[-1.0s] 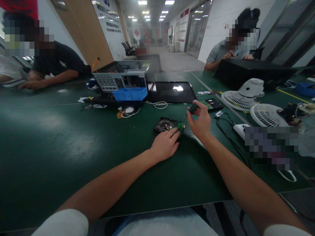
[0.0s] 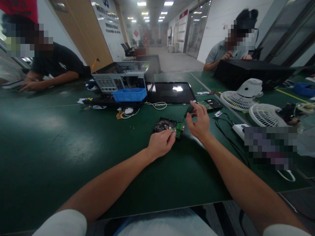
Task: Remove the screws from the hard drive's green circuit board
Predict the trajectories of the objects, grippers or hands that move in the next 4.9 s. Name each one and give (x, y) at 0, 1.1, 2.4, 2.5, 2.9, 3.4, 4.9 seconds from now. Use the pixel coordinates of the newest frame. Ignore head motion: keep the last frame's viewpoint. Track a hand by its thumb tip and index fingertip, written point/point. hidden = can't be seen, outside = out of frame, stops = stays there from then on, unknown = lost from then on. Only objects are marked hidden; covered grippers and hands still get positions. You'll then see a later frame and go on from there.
left hand: (174, 134)/(175, 132) (177, 141)/(175, 130) stops

